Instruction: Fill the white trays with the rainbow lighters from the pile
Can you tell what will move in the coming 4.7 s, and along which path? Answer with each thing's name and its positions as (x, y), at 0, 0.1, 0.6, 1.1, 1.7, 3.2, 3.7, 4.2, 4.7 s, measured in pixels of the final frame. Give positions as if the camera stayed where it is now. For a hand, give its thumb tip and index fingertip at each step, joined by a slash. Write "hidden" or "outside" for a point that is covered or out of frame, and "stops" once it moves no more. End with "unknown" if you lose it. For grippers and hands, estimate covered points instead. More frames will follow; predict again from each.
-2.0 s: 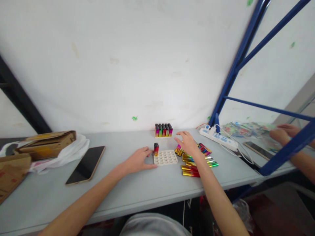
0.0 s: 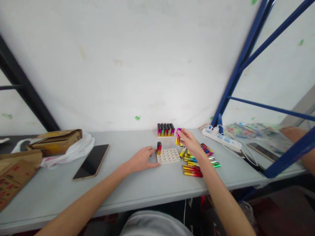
magenta and gold lighter: (178, 136) (178, 137) (177, 140) (174, 141) (169, 143) (160, 150) stops
right hand: (177, 132)/(179, 137) (176, 132)/(176, 136) (175, 130)/(178, 143) (171, 133)/(175, 144) (166, 136)/(165, 138) (156, 157)/(162, 158) (180, 144)/(177, 142) (175, 142)/(176, 139) (174, 131)/(176, 140)

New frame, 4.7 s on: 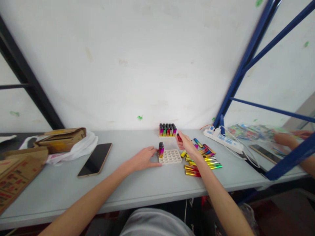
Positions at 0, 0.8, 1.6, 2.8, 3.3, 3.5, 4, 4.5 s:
red and gold lighter: (180, 138) (181, 139) (172, 150) (162, 154) stops
green and gold lighter: (190, 143) (190, 143) (190, 143) (190, 143) (188, 143) (182, 141) (179, 140) (177, 140)
right hand: (176, 130)/(178, 140) (175, 136)/(180, 145) (166, 146)/(173, 153) (159, 157)/(166, 159) (185, 142)/(186, 141) (181, 144)/(180, 144) (181, 143)/(176, 136) (172, 137)/(172, 141)

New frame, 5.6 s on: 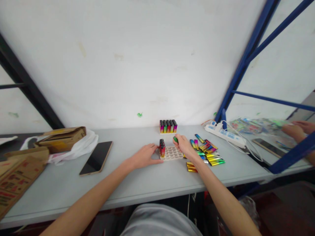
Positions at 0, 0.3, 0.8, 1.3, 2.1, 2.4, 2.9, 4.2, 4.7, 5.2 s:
green and gold lighter: (176, 140) (172, 140) (167, 153) (163, 153) (161, 153) stops
silver and gold lighter: hidden hidden hidden hidden (184, 144) (182, 138) (176, 133) (174, 137) (167, 144) (166, 146)
right hand: (173, 133)/(177, 144) (170, 133)/(167, 139) (165, 149)/(170, 149) (163, 154)/(166, 155) (182, 148)/(183, 143) (178, 135)/(182, 138) (171, 130)/(174, 138) (169, 134)/(171, 139) (165, 142)/(169, 148) (169, 146)/(169, 144)

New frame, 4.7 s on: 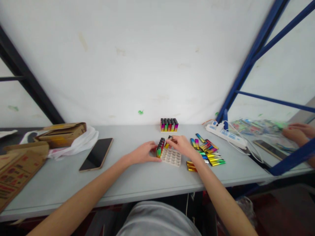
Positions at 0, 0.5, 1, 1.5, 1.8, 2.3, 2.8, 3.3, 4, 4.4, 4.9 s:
blue and gold lighter: (193, 142) (193, 142) (182, 139) (178, 133) (178, 136) (177, 136) (169, 147) (164, 143) stops
magenta and gold lighter: (197, 143) (197, 143) (197, 143) (197, 143) (197, 143) (197, 143) (197, 143) (197, 143) (197, 143) (196, 142) (190, 133)
right hand: (166, 141)/(169, 147) (169, 145)/(170, 143) (179, 141)/(180, 143) (171, 131)/(174, 139) (172, 134)/(178, 141) (171, 134)/(176, 141) (163, 142)/(172, 150) (162, 143)/(164, 147) (162, 147)/(166, 149) (189, 136)/(190, 137) (187, 132)/(187, 134)

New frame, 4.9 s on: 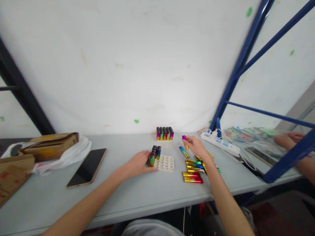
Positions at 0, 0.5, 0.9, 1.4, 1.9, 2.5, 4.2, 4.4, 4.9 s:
magenta and gold lighter: (185, 142) (180, 139) (176, 145) (173, 145) (162, 157) (159, 156) stops
blue and gold lighter: (184, 152) (184, 152) (184, 152) (184, 152) (184, 152) (184, 152) (172, 146) (172, 147) (164, 160)
right hand: (182, 141)/(183, 143) (173, 135)/(176, 145) (170, 143)/(175, 149) (167, 142)/(171, 149) (160, 155)/(166, 161) (162, 157)/(166, 159) (166, 143)/(172, 151) (166, 144)/(170, 151) (161, 155)/(171, 161)

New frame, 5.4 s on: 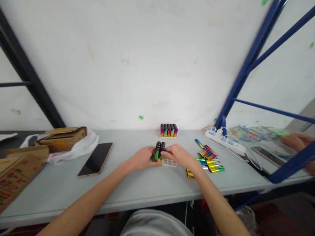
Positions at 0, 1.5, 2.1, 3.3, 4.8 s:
blue and gold lighter: (199, 144) (184, 137) (173, 144) (168, 149) hidden
right hand: (161, 152)/(166, 158) (180, 134)/(179, 135) (167, 143)/(172, 150) (164, 150)/(172, 155) (206, 145)/(208, 145)

